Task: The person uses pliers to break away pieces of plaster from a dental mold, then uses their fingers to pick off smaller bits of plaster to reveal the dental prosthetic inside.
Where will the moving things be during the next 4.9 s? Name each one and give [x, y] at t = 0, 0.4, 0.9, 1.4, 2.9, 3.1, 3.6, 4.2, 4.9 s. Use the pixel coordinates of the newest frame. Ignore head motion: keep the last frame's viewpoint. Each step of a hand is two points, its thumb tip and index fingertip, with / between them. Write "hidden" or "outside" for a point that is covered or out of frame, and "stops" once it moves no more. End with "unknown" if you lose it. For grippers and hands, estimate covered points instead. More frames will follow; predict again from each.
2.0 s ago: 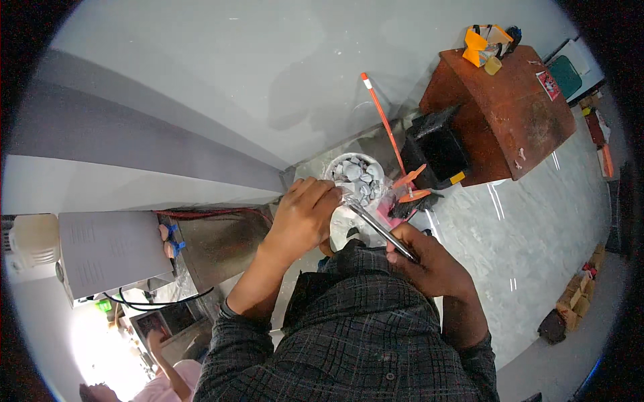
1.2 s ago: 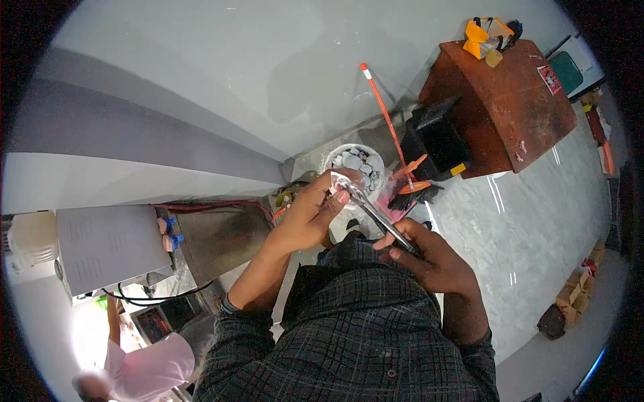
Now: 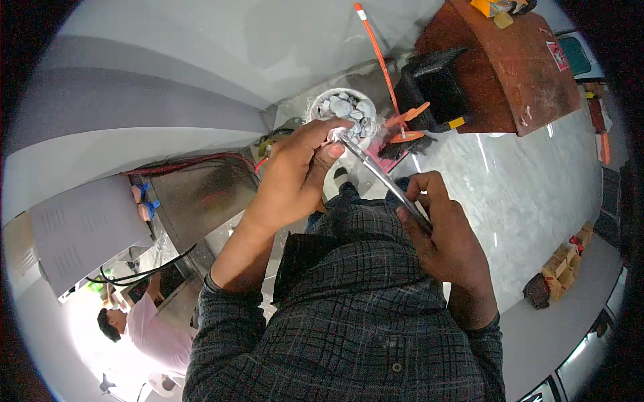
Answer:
steel pliers: [382, 176] [387, 180] [433, 144] [445, 114] [420, 144] [411, 142] [429, 126] [398, 174] [402, 179]
pink denture with white plaster: [336, 137] [339, 137] [344, 150] [371, 187] [358, 117] [360, 115] [360, 119] [351, 143] [350, 150]
left hand: [340, 147]/[346, 126] [339, 146]/[346, 119] [336, 147]/[334, 150] [367, 174]/[363, 174] [354, 113]/[357, 107] [352, 112]/[356, 104] [349, 116]/[355, 107] [351, 134]/[359, 132] [355, 138]/[360, 142]
right hand: [402, 215]/[413, 191] [403, 212]/[413, 193] [413, 208]/[423, 183] [386, 187]/[409, 151] [402, 183]/[410, 165] [403, 188]/[409, 169] [422, 183]/[429, 165] [422, 212]/[420, 188] [426, 217]/[426, 194]

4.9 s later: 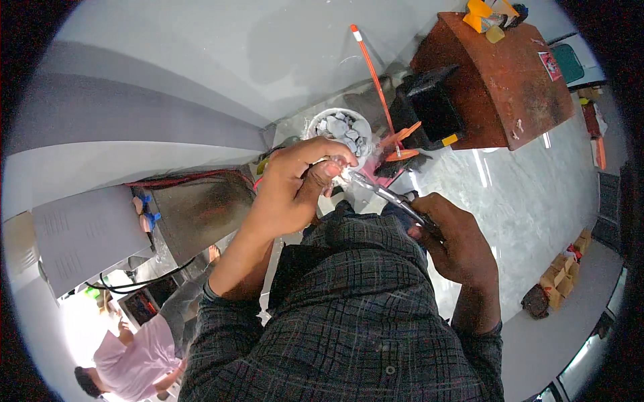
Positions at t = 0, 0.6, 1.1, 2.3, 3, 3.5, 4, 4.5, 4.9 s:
pink denture with white plaster: [340, 171] [341, 181] [339, 182] [339, 190] [343, 177] [343, 180] [342, 186] [342, 188] [351, 172]
left hand: [344, 160]/[349, 164] [325, 184]/[345, 171] [342, 170]/[346, 174] [341, 182]/[345, 182] [340, 168]/[349, 165] [345, 169]/[352, 171] [343, 176]/[349, 178] [344, 179]/[349, 179] [333, 175]/[351, 164]
right hand: [412, 233]/[413, 211] [415, 226]/[417, 209] [418, 228]/[412, 207] [412, 233]/[411, 215] [417, 223]/[411, 203] [410, 226]/[410, 210] [411, 226]/[424, 211] [415, 224]/[428, 211] [421, 211]/[418, 191]

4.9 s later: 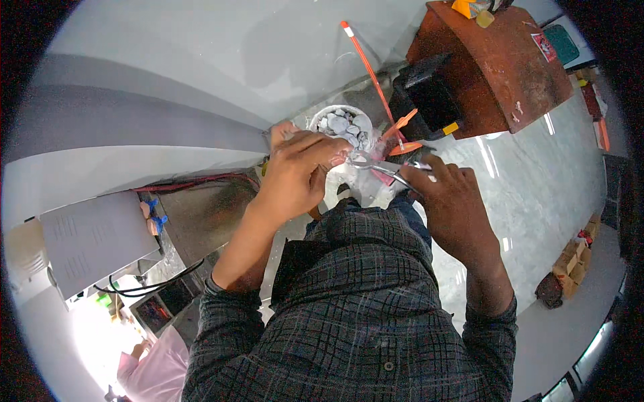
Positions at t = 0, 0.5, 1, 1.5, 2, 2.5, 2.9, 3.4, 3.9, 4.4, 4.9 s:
steel pliers: [387, 169] [401, 142] [399, 95] [377, 97] [368, 96] [352, 72] [364, 64] [369, 70] [364, 78] [352, 71] [349, 75]
pink denture with white plaster: [345, 157] [329, 137] [354, 157] [349, 154] [342, 144] [331, 116] [332, 108] [336, 103] [335, 100] [332, 109] [330, 106]
left hand: [328, 161]/[345, 149] [329, 128]/[326, 123] [351, 155]/[350, 139] [340, 145]/[343, 145] [330, 134]/[333, 133] [318, 120]/[322, 111] [317, 107]/[323, 106] [312, 103]/[327, 119] [319, 99]/[328, 105] [318, 105]/[328, 114] [321, 102]/[329, 107]
right hand: [420, 193]/[414, 172] [418, 176]/[418, 153] [373, 150]/[395, 134] [352, 150]/[376, 134] [352, 140]/[361, 123] [336, 114]/[356, 101] [337, 107]/[358, 98] [344, 105]/[362, 99] [339, 100]/[353, 96] [336, 106]/[355, 100] [335, 98]/[349, 96]

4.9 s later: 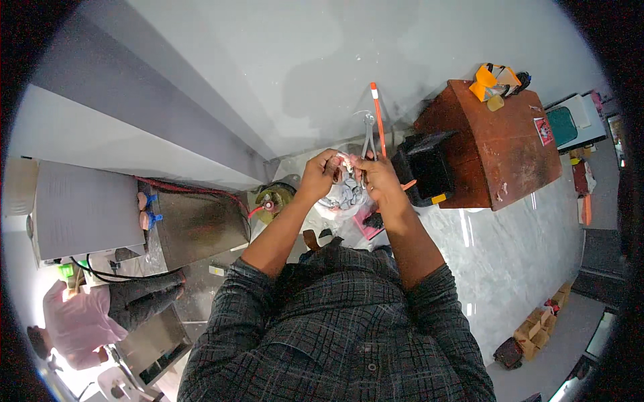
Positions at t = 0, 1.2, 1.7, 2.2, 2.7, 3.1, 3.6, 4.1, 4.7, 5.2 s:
steel pliers: [369, 139] [355, 139] [369, 138] [369, 151] [366, 146] [367, 153] [364, 155] [353, 157] [365, 156] [461, 210]
pink denture with white plaster: [345, 162] [339, 171] [344, 164] [346, 166] [343, 166] [345, 167] [347, 178] [341, 186] [322, 163] [333, 185]
left hand: [340, 156]/[344, 162] [336, 160]/[336, 162] [332, 156]/[338, 160] [335, 160]/[341, 164] [334, 157]/[339, 165] [342, 161]/[344, 169] [349, 176]/[352, 181] [342, 184]/[345, 191] [325, 160]/[328, 161] [333, 179]/[328, 173]
right hand: [352, 156]/[363, 157] [345, 168]/[357, 161] [350, 164]/[363, 159] [356, 157]/[359, 162] [349, 162]/[363, 162] [351, 164]/[361, 165] [354, 170]/[357, 172] [345, 189]/[351, 180] [360, 175]/[364, 179] [448, 217]/[449, 219]

